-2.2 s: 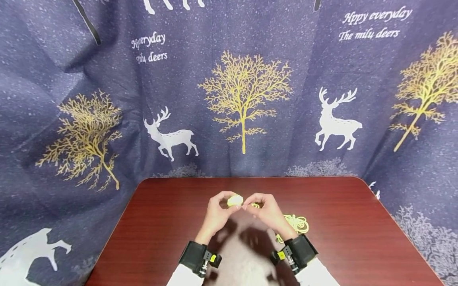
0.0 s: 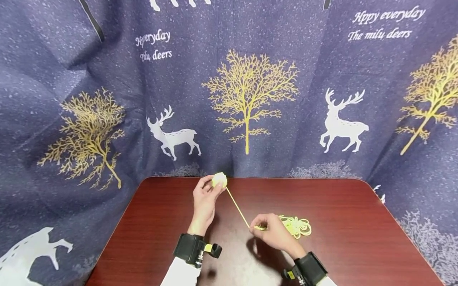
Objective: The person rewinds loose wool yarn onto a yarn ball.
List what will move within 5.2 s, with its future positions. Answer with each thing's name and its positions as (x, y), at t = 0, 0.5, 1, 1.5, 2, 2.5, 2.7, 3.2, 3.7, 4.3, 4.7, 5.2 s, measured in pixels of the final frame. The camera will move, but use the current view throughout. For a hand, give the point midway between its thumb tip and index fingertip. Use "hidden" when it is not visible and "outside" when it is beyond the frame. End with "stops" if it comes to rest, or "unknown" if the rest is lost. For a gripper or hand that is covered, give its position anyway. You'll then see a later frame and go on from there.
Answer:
yellow-green yarn ball: (220, 181) (232, 200) (242, 224) (242, 207) (237, 194) (241, 210) (242, 216) (244, 210) (233, 192) (240, 209) (245, 219) (238, 200)
loose yellow-green yarn: (294, 226) (286, 234) (288, 229) (288, 232) (295, 228) (284, 233) (283, 226) (278, 227) (293, 227) (285, 235) (280, 227) (292, 226)
left hand: (217, 181) (233, 200) (242, 224) (238, 207) (235, 193) (241, 209) (244, 216) (242, 211) (232, 192) (240, 208) (244, 218) (234, 200)
right hand: (250, 232) (261, 218) (271, 186) (257, 200) (245, 219) (249, 200) (251, 189) (249, 193) (241, 215) (246, 203) (249, 188) (245, 202)

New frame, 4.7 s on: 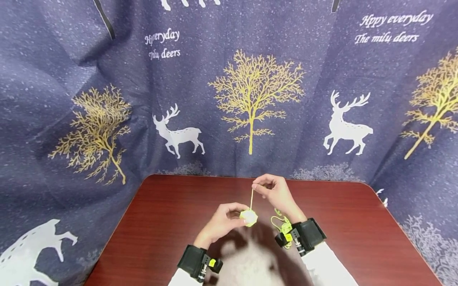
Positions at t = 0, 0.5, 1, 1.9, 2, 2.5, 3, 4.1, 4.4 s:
yellow-green yarn ball: (248, 218) (242, 199) (238, 196) (247, 209) (247, 209) (250, 216) (246, 209) (236, 193) (236, 195)
loose yellow-green yarn: (284, 226) (295, 226) (295, 227) (284, 231) (284, 231) (282, 227) (284, 232) (293, 226) (294, 226)
left hand: (248, 217) (238, 198) (236, 196) (245, 208) (244, 208) (247, 212) (243, 206) (236, 191) (237, 193)
right hand: (253, 187) (248, 201) (242, 214) (250, 192) (249, 193) (251, 187) (249, 197) (241, 214) (242, 215)

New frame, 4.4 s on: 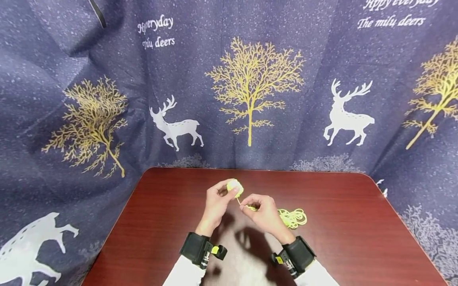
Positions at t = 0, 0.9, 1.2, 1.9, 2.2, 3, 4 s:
yellow-green yarn ball: (235, 188) (245, 204) (247, 205) (243, 199) (242, 194) (237, 196) (244, 201)
loose yellow-green yarn: (292, 218) (279, 223) (278, 223) (278, 224) (283, 222) (289, 218) (272, 218)
left hand: (235, 185) (246, 202) (245, 204) (243, 201) (242, 194) (238, 189) (244, 199)
right hand: (240, 208) (251, 184) (249, 183) (246, 189) (246, 193) (243, 202) (245, 186)

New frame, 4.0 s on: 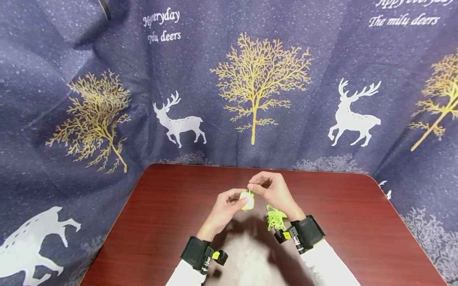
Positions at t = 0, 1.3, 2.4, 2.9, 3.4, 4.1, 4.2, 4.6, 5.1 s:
yellow-green yarn ball: (247, 200) (242, 191) (246, 201) (244, 196) (239, 190) (236, 189) (236, 189) (238, 192) (249, 205)
loose yellow-green yarn: (276, 218) (287, 209) (268, 218) (267, 218) (270, 220) (274, 216) (274, 216) (268, 222) (269, 217)
left hand: (247, 198) (239, 189) (245, 199) (241, 196) (236, 188) (233, 188) (233, 187) (237, 191) (248, 203)
right hand: (249, 185) (244, 204) (253, 189) (249, 189) (242, 199) (241, 206) (241, 207) (243, 202) (252, 185)

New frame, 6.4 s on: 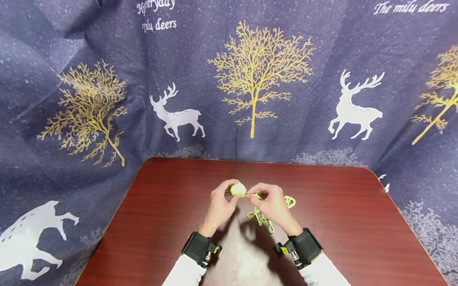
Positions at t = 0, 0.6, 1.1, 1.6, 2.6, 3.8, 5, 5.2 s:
yellow-green yarn ball: (238, 190) (248, 209) (229, 172) (238, 180) (246, 168) (244, 180) (238, 170) (238, 170)
loose yellow-green yarn: (267, 217) (272, 211) (267, 214) (271, 212) (269, 212) (271, 209) (274, 214) (278, 212)
left hand: (239, 190) (248, 209) (226, 172) (238, 181) (244, 167) (245, 180) (236, 170) (236, 170)
right hand: (248, 196) (257, 174) (248, 192) (255, 186) (250, 182) (256, 180) (247, 193) (244, 197)

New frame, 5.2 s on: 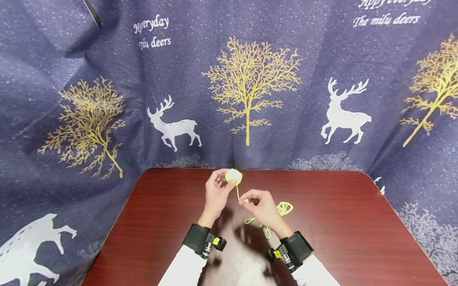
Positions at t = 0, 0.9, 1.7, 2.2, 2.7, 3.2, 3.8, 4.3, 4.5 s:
yellow-green yarn ball: (233, 176) (243, 195) (224, 174) (236, 187) (244, 201) (245, 201) (244, 194) (238, 186) (238, 186)
left hand: (231, 176) (243, 194) (221, 174) (235, 187) (244, 200) (244, 200) (241, 192) (235, 184) (234, 183)
right hand: (239, 203) (257, 182) (240, 208) (247, 192) (251, 185) (248, 188) (247, 193) (241, 201) (240, 201)

